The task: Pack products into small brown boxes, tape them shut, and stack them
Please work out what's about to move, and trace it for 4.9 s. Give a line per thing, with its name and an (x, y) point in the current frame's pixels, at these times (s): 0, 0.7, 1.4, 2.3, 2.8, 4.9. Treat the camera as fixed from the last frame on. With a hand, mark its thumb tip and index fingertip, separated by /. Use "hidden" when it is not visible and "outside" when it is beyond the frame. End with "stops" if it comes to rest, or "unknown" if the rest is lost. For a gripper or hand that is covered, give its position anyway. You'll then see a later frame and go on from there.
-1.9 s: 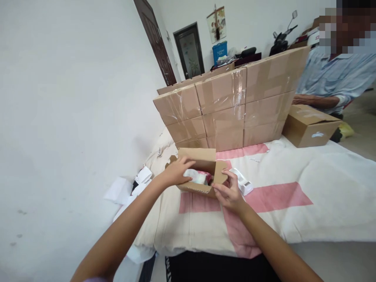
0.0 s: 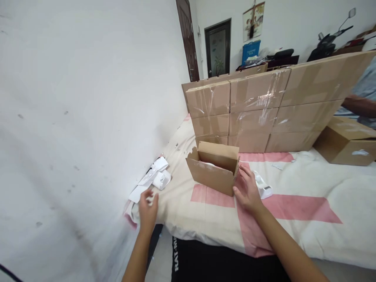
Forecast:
right hand: (235, 187)/(239, 171) (234, 174)/(242, 156) (236, 173)/(233, 165) (270, 182)/(265, 186) (265, 181)/(262, 182) (272, 199)/(272, 199)

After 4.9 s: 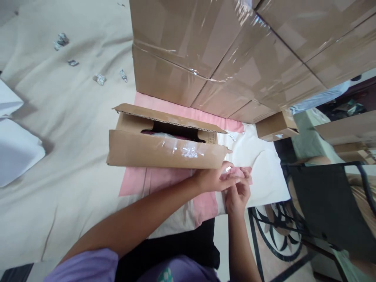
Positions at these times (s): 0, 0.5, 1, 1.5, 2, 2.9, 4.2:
small brown cardboard box: (167, 143) (167, 143) (175, 141) (185, 144) (183, 145) stops
left hand: (238, 180)/(232, 169) (283, 212)/(286, 217) (238, 124)/(238, 135) (209, 118)/(209, 125) (213, 121)/(207, 130) (211, 131)/(211, 107) (209, 144)/(213, 133)
right hand: (232, 181)/(232, 181) (223, 157)/(217, 152) (208, 166)/(217, 131) (204, 169)/(220, 137) stops

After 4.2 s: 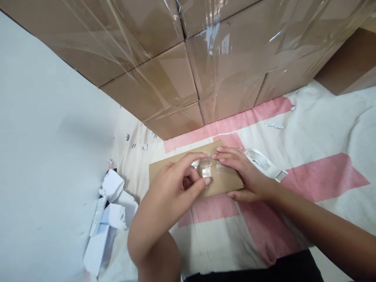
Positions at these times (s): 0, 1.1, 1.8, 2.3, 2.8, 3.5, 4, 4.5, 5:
small brown cardboard box: (200, 172) (197, 180) (197, 176) (198, 173) (199, 172) (198, 172) (199, 171) (201, 169) (199, 172)
left hand: (207, 177)/(210, 161) (200, 185)/(211, 149) (192, 173)/(199, 174) (193, 168)/(191, 150) (189, 165)/(193, 151) stops
right hand: (225, 198)/(219, 163) (199, 163)/(201, 175) (203, 174)/(211, 180) (202, 167)/(209, 170) (201, 167)/(210, 169) (201, 168)/(205, 154) (203, 166)/(205, 155) (206, 147)/(204, 134) (210, 155)/(199, 154)

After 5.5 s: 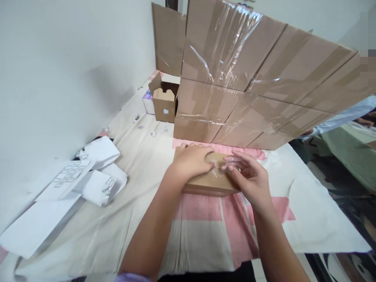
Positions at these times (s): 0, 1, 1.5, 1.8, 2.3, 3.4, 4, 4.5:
small brown cardboard box: (209, 172) (206, 172) (206, 172) (205, 172) (204, 172) (203, 175) (211, 175) (215, 177)
left hand: (215, 163)/(214, 155) (214, 162)/(215, 154) (214, 163)/(215, 155) (215, 162)/(214, 156) (215, 162)/(215, 156) (223, 164)/(214, 162) (223, 157)/(215, 162) (216, 150)/(207, 153)
right hand: (229, 166)/(233, 152) (223, 172)/(221, 155) (222, 171)/(224, 152) (222, 171)/(225, 149) (220, 170)/(221, 147) (232, 156)/(231, 159) (239, 158)/(231, 164) (236, 161)/(230, 164)

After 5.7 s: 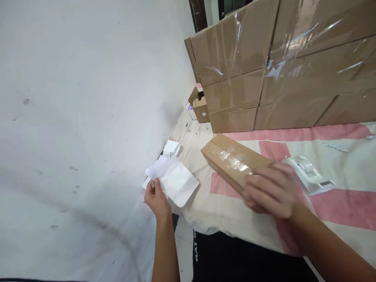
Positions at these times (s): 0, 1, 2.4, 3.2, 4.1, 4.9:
curled white paper label: (173, 179) (201, 182) (201, 183) (203, 184) (204, 183) (203, 186)
left hand: (157, 180)/(160, 183) (192, 199)/(199, 191) (202, 196)/(201, 191) (207, 199)/(209, 200) (201, 199)/(195, 194) (199, 188)/(198, 186)

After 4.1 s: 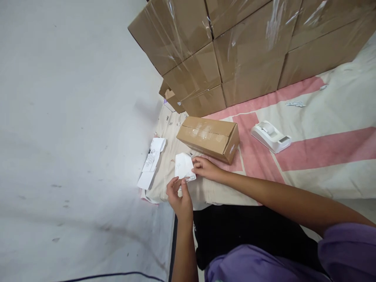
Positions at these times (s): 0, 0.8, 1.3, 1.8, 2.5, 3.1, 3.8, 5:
left hand: (183, 181)/(178, 179) (182, 172)/(181, 171) (180, 170)/(176, 167) (189, 178)/(189, 174) (189, 179)/(191, 180) stops

